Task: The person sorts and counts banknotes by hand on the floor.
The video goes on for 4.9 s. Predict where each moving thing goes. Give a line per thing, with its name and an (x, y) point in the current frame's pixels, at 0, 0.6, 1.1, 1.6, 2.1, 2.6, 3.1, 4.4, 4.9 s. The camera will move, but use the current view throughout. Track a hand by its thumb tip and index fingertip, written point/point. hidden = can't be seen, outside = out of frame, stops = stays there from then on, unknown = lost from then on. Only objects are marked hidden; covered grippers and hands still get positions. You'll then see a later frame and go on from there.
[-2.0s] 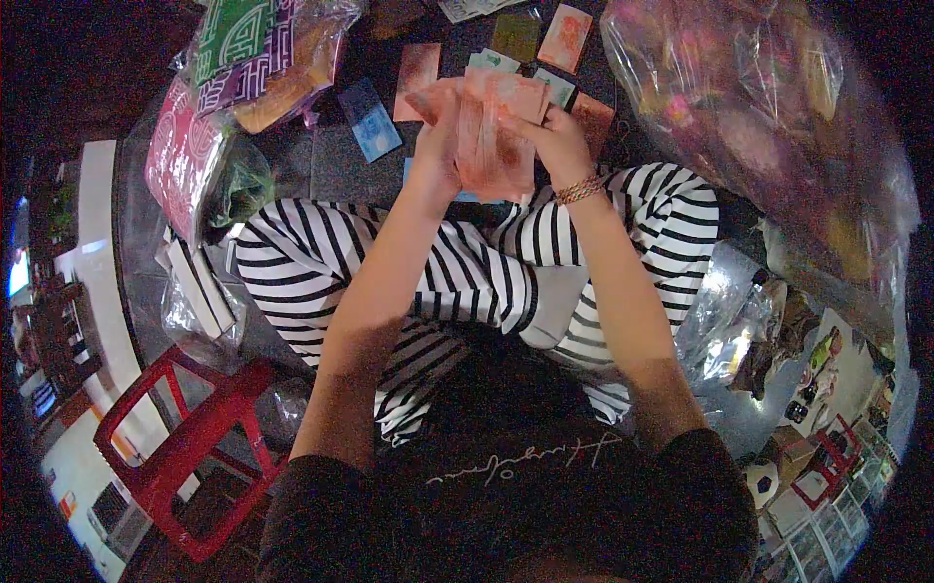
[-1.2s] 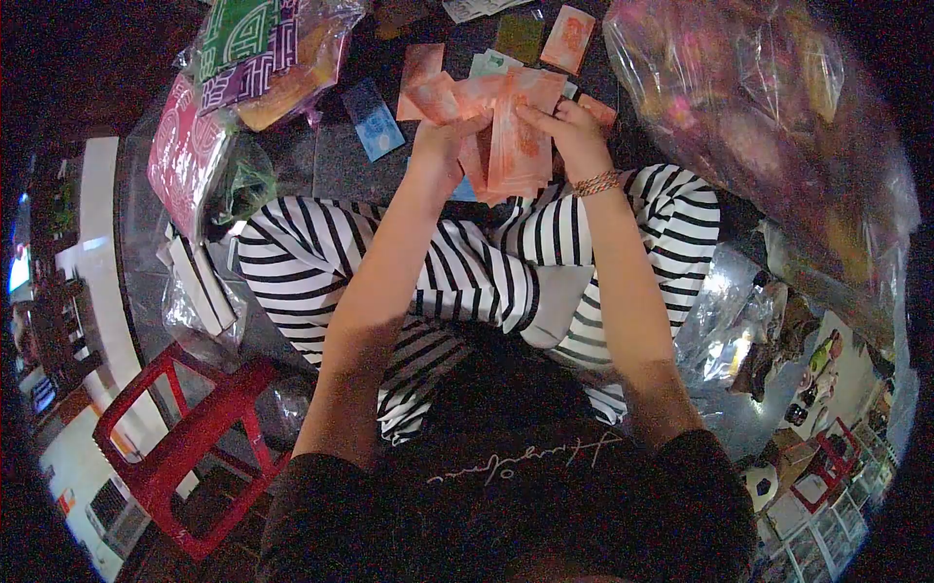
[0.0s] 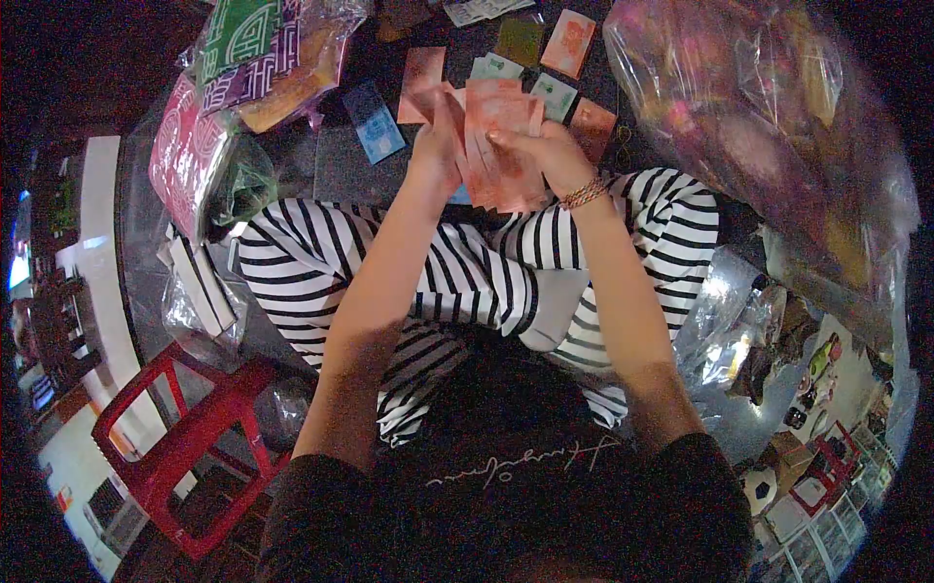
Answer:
left hand: (450, 100)/(469, 102) (456, 102)/(470, 97) (458, 111)/(460, 100) (452, 107)/(462, 100) (459, 104)/(468, 99) (461, 107)/(468, 99) (472, 115)/(471, 96) (457, 107)/(464, 99) (460, 103)/(472, 99)

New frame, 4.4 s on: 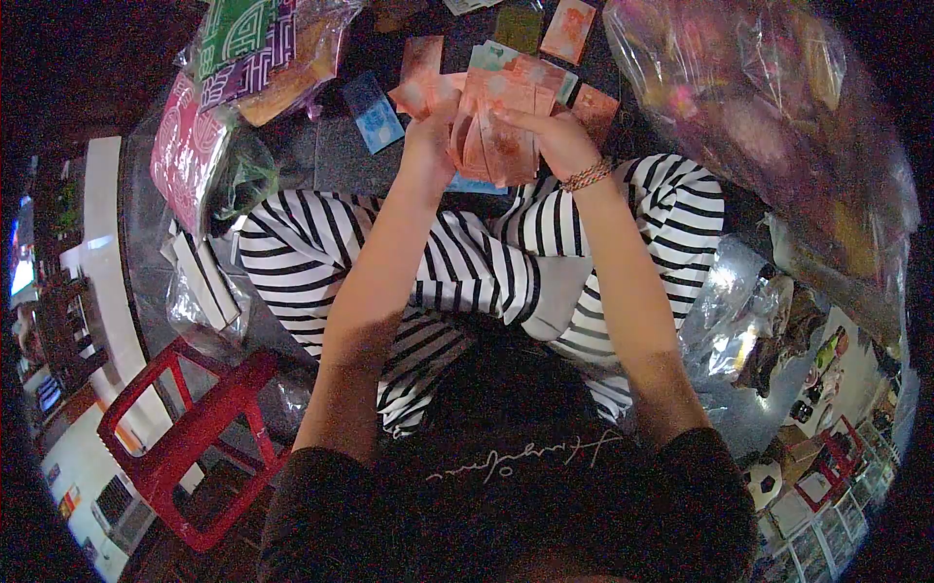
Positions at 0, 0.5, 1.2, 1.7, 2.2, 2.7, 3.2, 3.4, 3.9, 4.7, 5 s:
left hand: (454, 94)/(462, 86) (457, 90)/(470, 86) (457, 96)/(460, 82) (434, 87)/(457, 81) (462, 99)/(470, 86) (456, 98)/(469, 88) (462, 100)/(470, 86) (462, 88)/(476, 84) (455, 91)/(461, 80) (458, 98)/(468, 89) (461, 101)/(466, 88)

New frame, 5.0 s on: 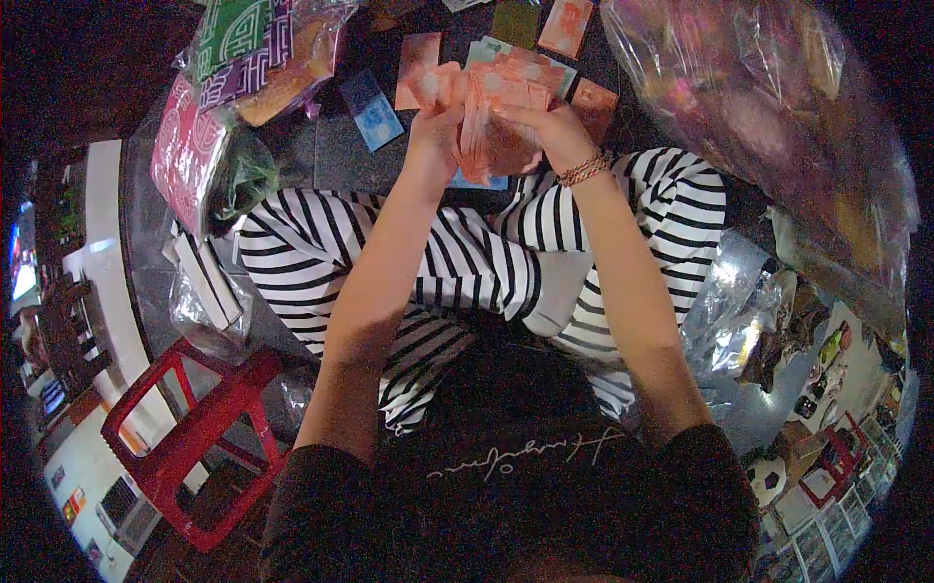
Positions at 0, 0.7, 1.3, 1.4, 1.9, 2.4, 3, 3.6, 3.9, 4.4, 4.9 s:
left hand: (459, 97)/(463, 84) (463, 89)/(475, 81) (445, 86)/(467, 86) (457, 89)/(473, 88) (474, 99)/(489, 93) (467, 103)/(474, 85) (455, 99)/(467, 89) (447, 86)/(464, 83) (457, 111)/(467, 96) (467, 96)/(478, 86) (462, 98)/(472, 84)
right hand: (503, 115)/(505, 98) (504, 114)/(506, 99) (509, 103)/(514, 74) (509, 104)/(514, 76) (514, 102)/(508, 81) (502, 110)/(496, 92) stops

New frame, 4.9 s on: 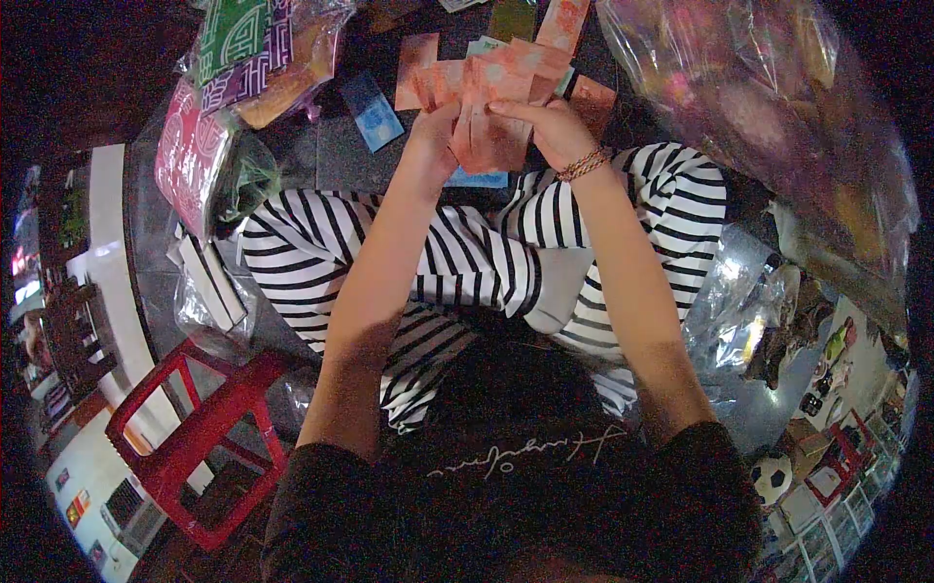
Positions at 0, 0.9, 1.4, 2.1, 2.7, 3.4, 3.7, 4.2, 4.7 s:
left hand: (459, 97)/(470, 83) (459, 97)/(471, 88) (438, 91)/(468, 89) (465, 97)/(470, 81) (461, 97)/(472, 85) (436, 81)/(475, 77) (439, 85)/(470, 79) (453, 92)/(475, 89) (460, 95)/(473, 85)

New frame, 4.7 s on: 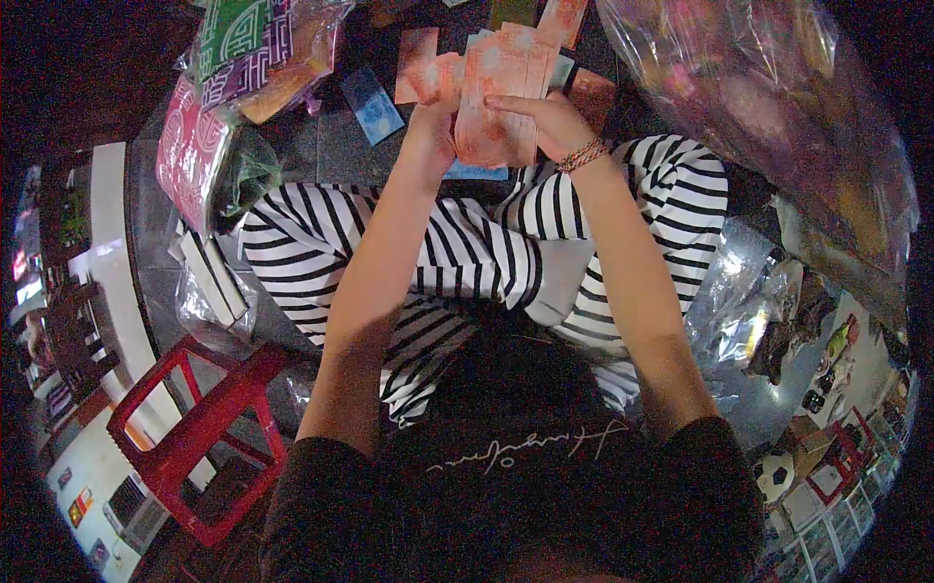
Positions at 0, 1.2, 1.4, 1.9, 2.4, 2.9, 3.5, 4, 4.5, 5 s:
left hand: (459, 86)/(472, 77) (444, 78)/(466, 76) (443, 82)/(463, 79) (460, 89)/(478, 83) (436, 80)/(464, 79) (460, 93)/(475, 84) (437, 80)/(466, 76) (458, 85)/(477, 85) (459, 98)/(467, 83) (437, 77)/(459, 76)

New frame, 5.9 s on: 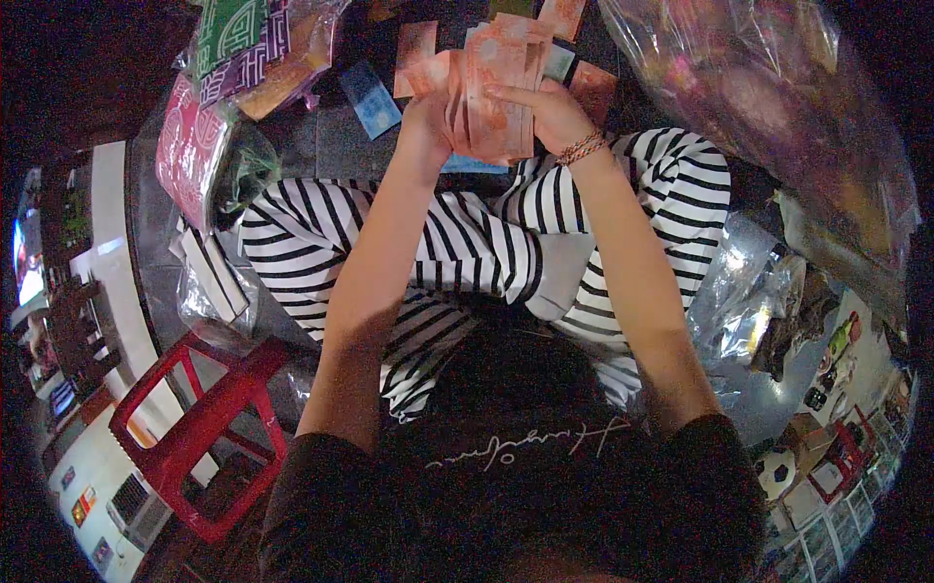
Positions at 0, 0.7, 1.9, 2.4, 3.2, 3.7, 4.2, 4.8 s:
left hand: (448, 84)/(459, 73) (446, 80)/(462, 73) (431, 65)/(465, 65) (457, 81)/(465, 71) (454, 84)/(462, 74) (450, 75)/(468, 76) (445, 73)/(463, 72) (451, 78)/(465, 70)

